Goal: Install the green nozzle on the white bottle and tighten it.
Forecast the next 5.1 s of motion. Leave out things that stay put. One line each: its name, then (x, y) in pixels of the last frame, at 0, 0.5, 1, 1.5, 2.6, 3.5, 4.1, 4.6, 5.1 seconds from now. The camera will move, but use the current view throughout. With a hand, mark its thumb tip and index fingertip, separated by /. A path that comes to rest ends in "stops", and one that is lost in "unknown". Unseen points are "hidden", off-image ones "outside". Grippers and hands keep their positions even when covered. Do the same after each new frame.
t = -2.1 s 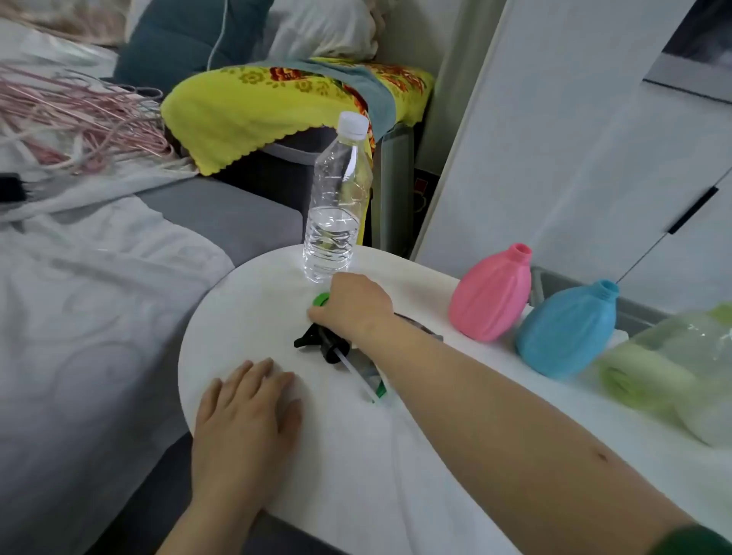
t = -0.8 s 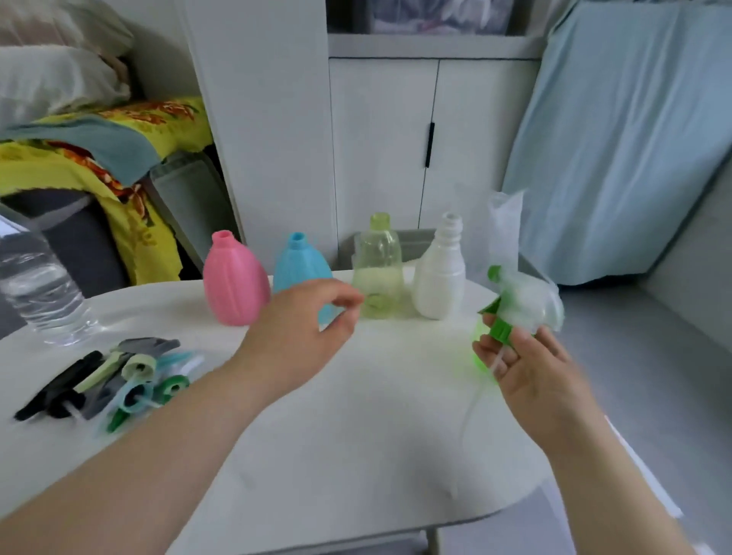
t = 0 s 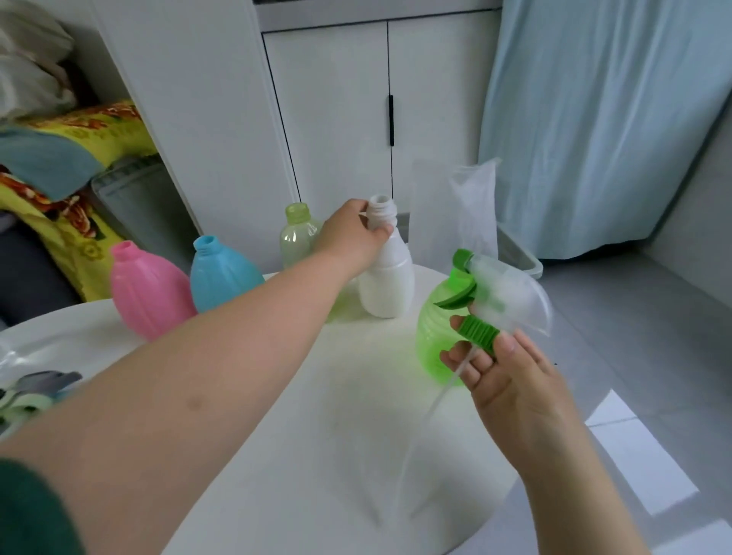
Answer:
clear and green spray nozzle: (499, 298) (496, 298) (492, 220) (263, 12) (152, 291) (168, 286) (157, 295) (162, 292) (165, 290)
white plastic bottle: (385, 267) (380, 261) (232, 378) (237, 406) (242, 404) (246, 402) stops
left hand: (388, 219)/(372, 205) (375, 209)/(355, 197) (229, 335)/(201, 298) (211, 381)/(180, 356) (217, 409)/(165, 373) (220, 410)/(174, 376) stops
right hand: (487, 339)/(471, 325) (513, 343)/(465, 317) (464, 247)/(450, 227) (254, 95)/(222, 70) (131, 351)/(149, 309) (139, 351)/(156, 308) (167, 336)/(151, 312) (151, 341)/(156, 326) (148, 334)/(160, 319)

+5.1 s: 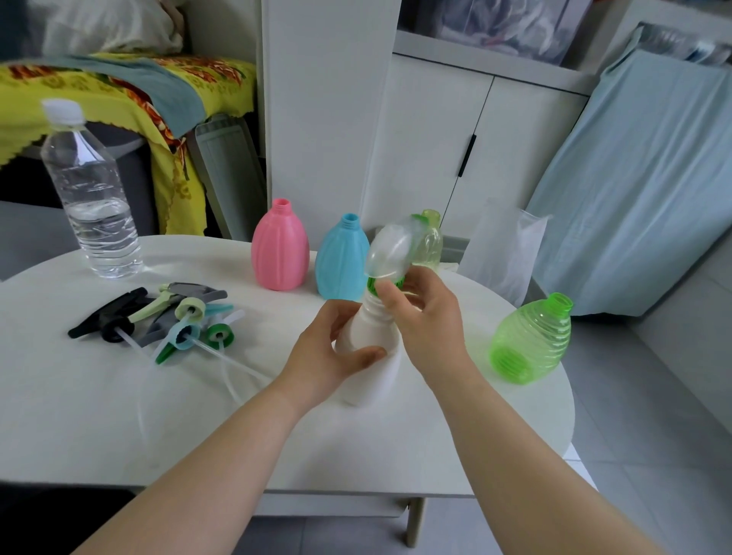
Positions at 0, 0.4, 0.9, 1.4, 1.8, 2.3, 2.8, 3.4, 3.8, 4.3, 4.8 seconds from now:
clear and green spray nozzle: (393, 253) (390, 253) (392, 254) (396, 254) (394, 257) (382, 257) (395, 252) (491, 221) (509, 206) (507, 210) (504, 210)
white plastic bottle: (369, 349) (369, 350) (368, 350) (367, 352) (366, 356) (367, 348) (366, 341) (442, 308) (475, 280) (470, 283) (470, 284)
left hand: (383, 348)/(366, 315) (383, 349)/(365, 317) (382, 349)/(365, 316) (384, 351)/(363, 317) (380, 359)/(361, 316) (383, 378)/(367, 308) (391, 374)/(372, 319) (356, 355)/(348, 325) (358, 363)/(351, 331) stops
right hand: (373, 280)/(379, 272) (372, 286)/(377, 269) (372, 288)/(386, 276) (360, 277)/(387, 266) (360, 290)/(379, 276) (344, 298)/(352, 276) (354, 272)/(369, 272) (454, 242)/(466, 243) (483, 229)/(489, 224) (480, 233)/(491, 227) (486, 232)/(509, 221)

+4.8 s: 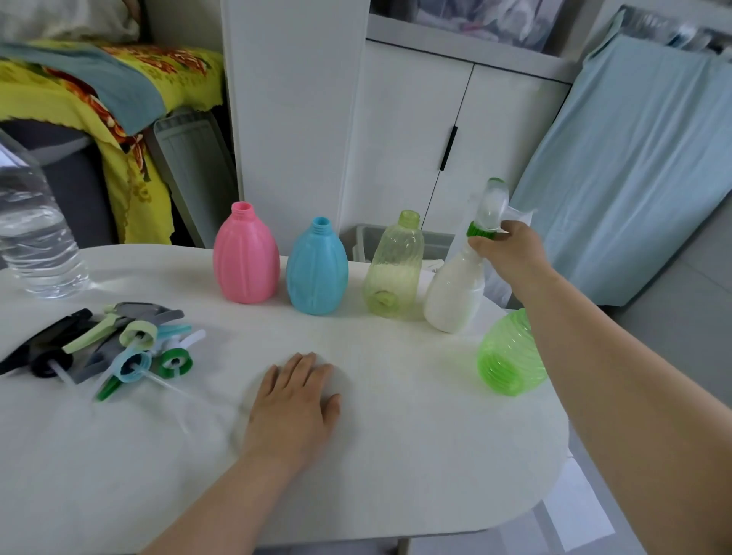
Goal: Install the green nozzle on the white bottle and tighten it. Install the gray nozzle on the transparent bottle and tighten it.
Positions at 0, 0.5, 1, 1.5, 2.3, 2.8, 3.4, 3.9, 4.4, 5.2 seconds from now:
gray nozzle with pale yellow-green trigger: (134, 322) (134, 322) (134, 322) (136, 311) (275, 262) (396, 334) (431, 356) (451, 340) (450, 335) (448, 332)
transparent yellow-green bottle: (393, 268) (393, 268) (393, 268) (393, 268) (393, 268) (393, 268) (393, 268) (393, 268) (398, 267) (355, 301)
left hand: (336, 384)/(329, 348) (311, 373)/(319, 348) outside/(20, 358) (42, 401)/(68, 368) (56, 396)/(79, 383) (186, 353)/(201, 347) (343, 301)/(345, 295) (413, 251)/(382, 208) (424, 261)/(388, 218) (376, 305)/(351, 243)
right hand: (470, 234)/(494, 221) (474, 221)/(473, 210) (188, 320)/(196, 325) (121, 326)/(160, 336) (264, 289)/(275, 288) (367, 360)/(372, 349) (427, 356)/(422, 379) (456, 358)/(434, 359) (455, 356)/(434, 355) (449, 349)/(442, 346)

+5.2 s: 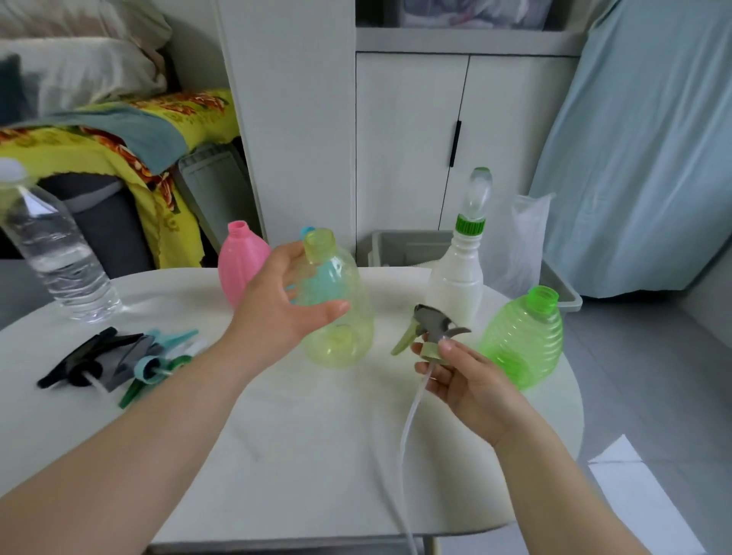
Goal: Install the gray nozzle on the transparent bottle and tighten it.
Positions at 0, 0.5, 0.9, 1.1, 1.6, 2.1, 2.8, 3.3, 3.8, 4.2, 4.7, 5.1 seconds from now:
gray nozzle with pale yellow-green trigger: (430, 327) (503, 123) (455, 4) outside (321, 241) (309, 256) (307, 269) (319, 265) (323, 270) stops
transparent yellow-green bottle: (332, 302) (316, 370) stops
left hand: (347, 304)/(319, 246) (335, 374)/(310, 307) (331, 374)/(303, 309) (332, 375)/(300, 312) (332, 374)/(302, 313) (332, 374)/(300, 320) (332, 373)/(299, 313) (333, 375)/(302, 320) (334, 374)/(301, 317) (333, 375)/(301, 318) (328, 372)/(298, 315) (331, 369)/(304, 316)
right hand: (433, 344)/(426, 342) (496, 159)/(488, 148) (435, 59)/(425, 44) (436, 39)/(421, 22) (314, 288)/(306, 267) (296, 303)/(292, 292) (291, 311)/(291, 295) (290, 306)/(292, 288) (288, 310)/(300, 303) (292, 313)/(311, 300) (295, 306)/(299, 299) (295, 305)/(314, 286)

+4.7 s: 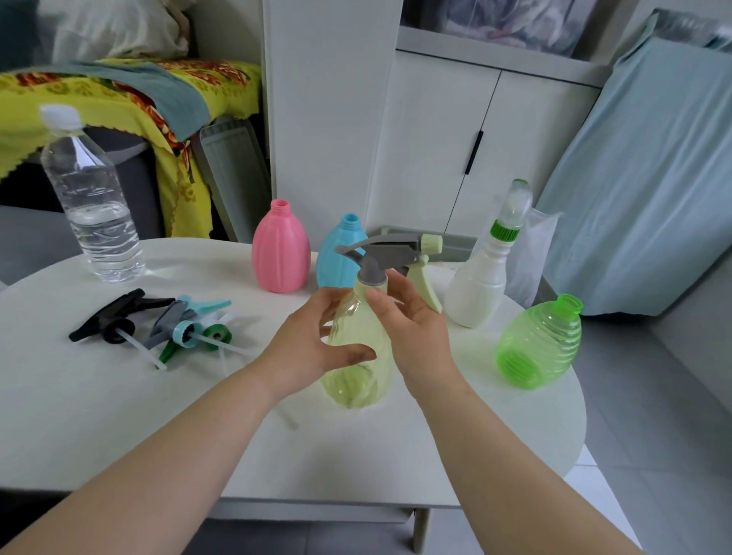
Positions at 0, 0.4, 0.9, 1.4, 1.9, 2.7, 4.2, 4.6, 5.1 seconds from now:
gray nozzle with pale yellow-green trigger: (389, 256) (393, 257) (395, 258) (390, 262) (368, 252) (365, 251) (434, 190) stops
transparent yellow-green bottle: (356, 351) (359, 350) (362, 350) (360, 350) (365, 344) (368, 348) (412, 276) (418, 267) (418, 267)
left hand: (376, 352)/(356, 295) (379, 349)/(362, 297) (377, 349)/(365, 296) (369, 350)/(370, 296) (387, 369)/(350, 301) (390, 365)/(367, 314) (373, 382)/(371, 345) (369, 374)/(366, 340) (321, 396)/(335, 396)
right hand: (359, 286)/(373, 279) (360, 286)/(385, 269) (367, 289)/(372, 270) (381, 292)/(373, 277) (341, 281)/(356, 266) (352, 281)/(349, 287) (403, 224)/(439, 213) (405, 232)/(447, 225) (363, 271)/(365, 260)

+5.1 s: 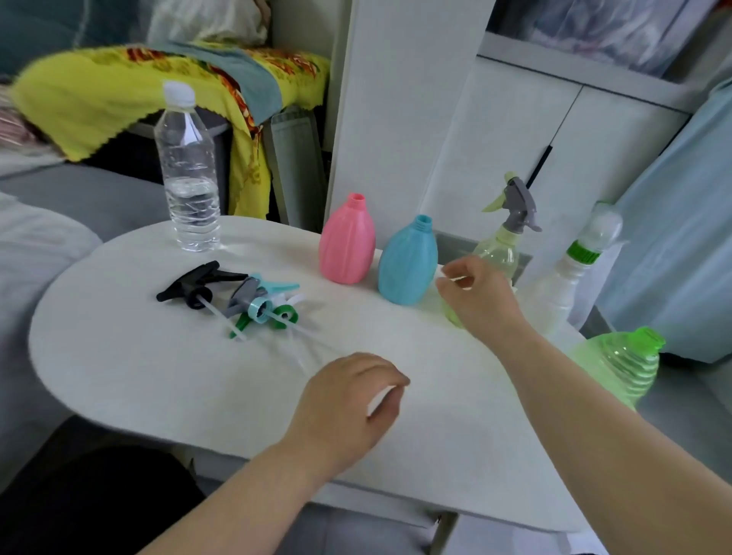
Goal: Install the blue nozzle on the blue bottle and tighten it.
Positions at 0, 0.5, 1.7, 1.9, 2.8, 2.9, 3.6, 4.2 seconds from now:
gray nozzle with blue trigger: (253, 296) (250, 296) (475, 285) (501, 303) (504, 335) (509, 335) (524, 333) (650, 221)
blue plastic bottle: (407, 262) (407, 262) (407, 262) (407, 262) (415, 264) (414, 265) (413, 308) (414, 355)
left hand: (399, 390)/(407, 392) (211, 349)/(217, 336) (304, 323)/(312, 311) (408, 278)/(407, 256) (449, 259)/(406, 210) (443, 259)/(403, 216) (439, 302)/(423, 261) (437, 365)/(428, 311)
right hand: (439, 275)/(440, 264) (248, 303)/(268, 280) (467, 304)/(476, 306) (488, 319)/(496, 321) (503, 356)/(487, 341) (507, 355)/(494, 342) (521, 355)/(510, 338) (621, 235)/(630, 231)

